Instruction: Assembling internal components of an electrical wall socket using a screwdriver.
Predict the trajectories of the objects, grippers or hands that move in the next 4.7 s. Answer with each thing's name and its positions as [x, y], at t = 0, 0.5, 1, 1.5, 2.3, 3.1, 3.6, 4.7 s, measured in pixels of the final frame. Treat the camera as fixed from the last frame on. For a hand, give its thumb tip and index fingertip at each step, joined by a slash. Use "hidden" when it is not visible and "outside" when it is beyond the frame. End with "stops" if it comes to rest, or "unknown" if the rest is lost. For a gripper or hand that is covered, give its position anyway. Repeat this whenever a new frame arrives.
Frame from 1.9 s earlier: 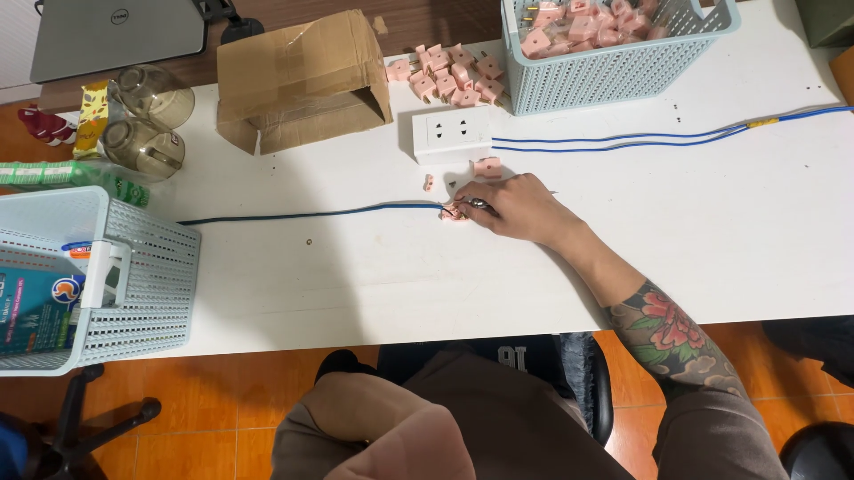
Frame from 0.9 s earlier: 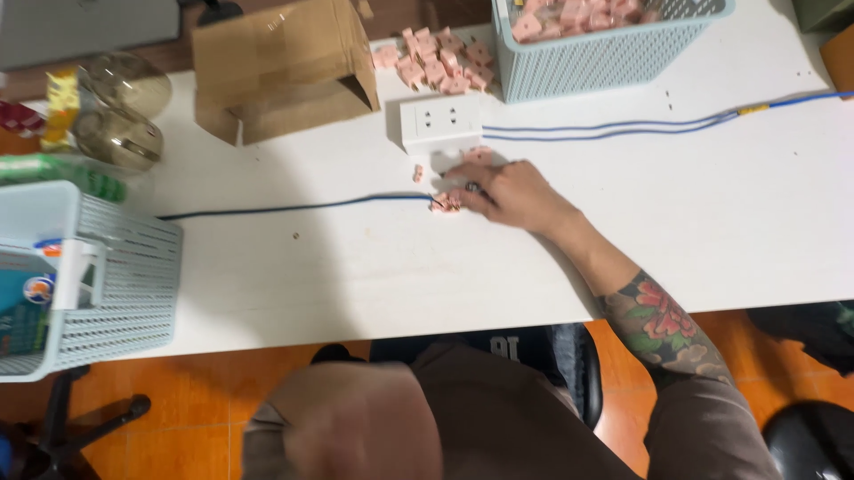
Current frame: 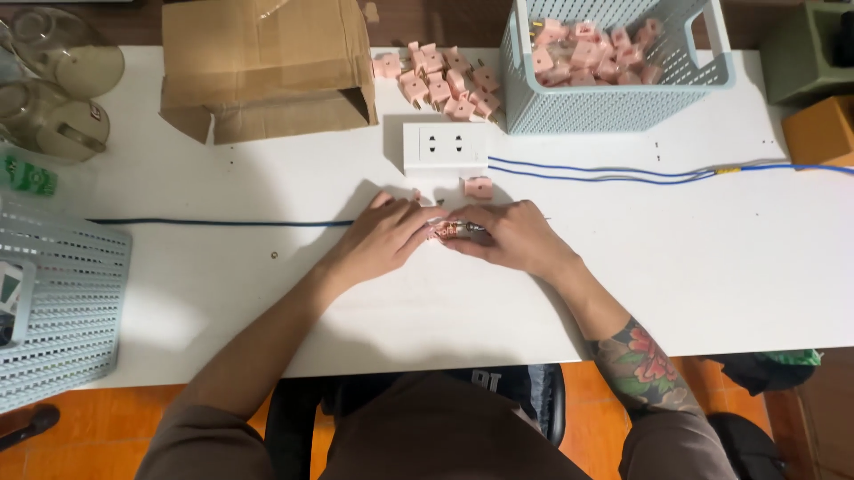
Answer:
small metal screwdriver: [471, 228] [473, 228] [475, 230] [475, 229] [474, 230] [473, 231] [472, 231] [492, 216]
small pink cord clamp: [416, 195] [416, 195] [416, 195] [416, 195] [416, 195] [415, 196] [457, 212] [434, 209]
left hand: [432, 230]/[446, 210] [424, 227]/[438, 214] [394, 203]/[401, 170] [387, 200]/[382, 163] [399, 212]/[401, 186] [418, 210]/[413, 191] [459, 229]/[460, 208] [435, 224]/[436, 202]
right hand: [448, 247]/[454, 224] [452, 245]/[455, 222] [454, 244]/[455, 220] [454, 241]/[456, 217] [453, 243]/[454, 215] [453, 245]/[454, 216] [452, 246]/[463, 218] [474, 234]/[474, 211]

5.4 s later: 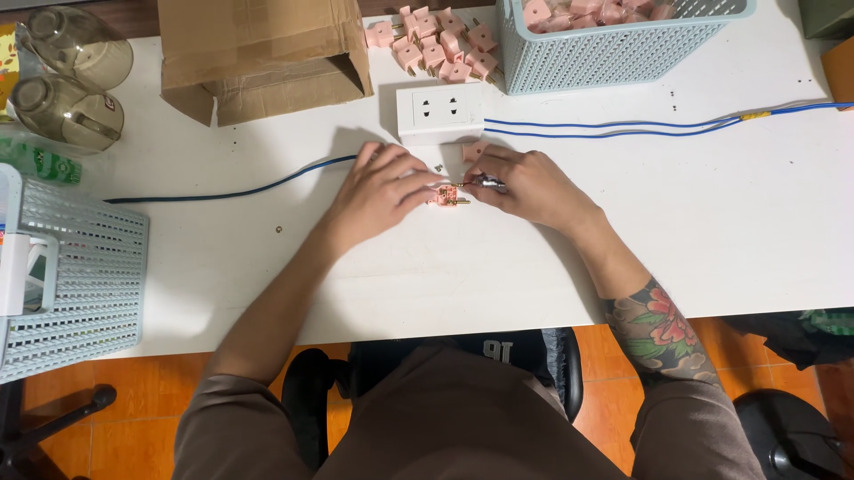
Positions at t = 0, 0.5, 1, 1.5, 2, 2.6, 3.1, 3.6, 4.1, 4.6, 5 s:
left hand: [435, 193]/[436, 181] [445, 197]/[441, 194] [446, 198]/[442, 194] [445, 206]/[441, 200] [438, 189]/[437, 187] [443, 190]/[448, 175] [439, 184]/[448, 176] [443, 188]/[441, 176] [457, 201]/[462, 183] [451, 221]/[454, 191] [450, 218]/[452, 197]
right hand: [464, 188]/[467, 177] [463, 184]/[468, 182] [461, 184]/[461, 179] [461, 183]/[460, 176] [459, 181]/[454, 173] [456, 187]/[450, 179] [457, 183]/[451, 175] [462, 186]/[461, 181] [471, 200]/[471, 199] stops

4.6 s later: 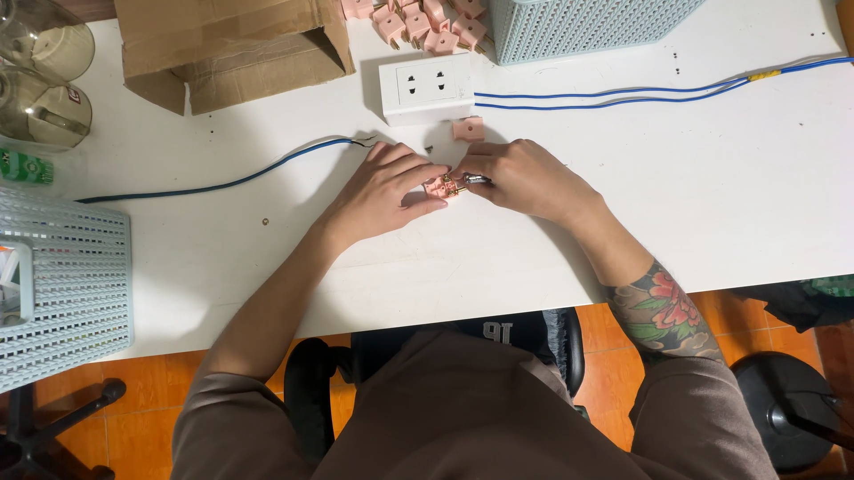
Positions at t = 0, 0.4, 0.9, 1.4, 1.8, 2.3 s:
small metal screwdriver: [476, 179] [476, 179] [476, 180] [478, 175] [488, 144] [487, 129]
small pink cord clamp: hidden hidden hidden [404, 165] [437, 178] [444, 177]
left hand: [444, 205]/[446, 173] [443, 202]/[444, 179] [435, 200]/[438, 161] [406, 182]/[411, 157] [439, 197]/[441, 168] [451, 195]/[449, 172]
right hand: [465, 184]/[459, 178] [467, 187]/[459, 179] [467, 186]/[459, 178] [451, 204]/[451, 168] [471, 159]/[458, 129] [472, 140]/[465, 91]

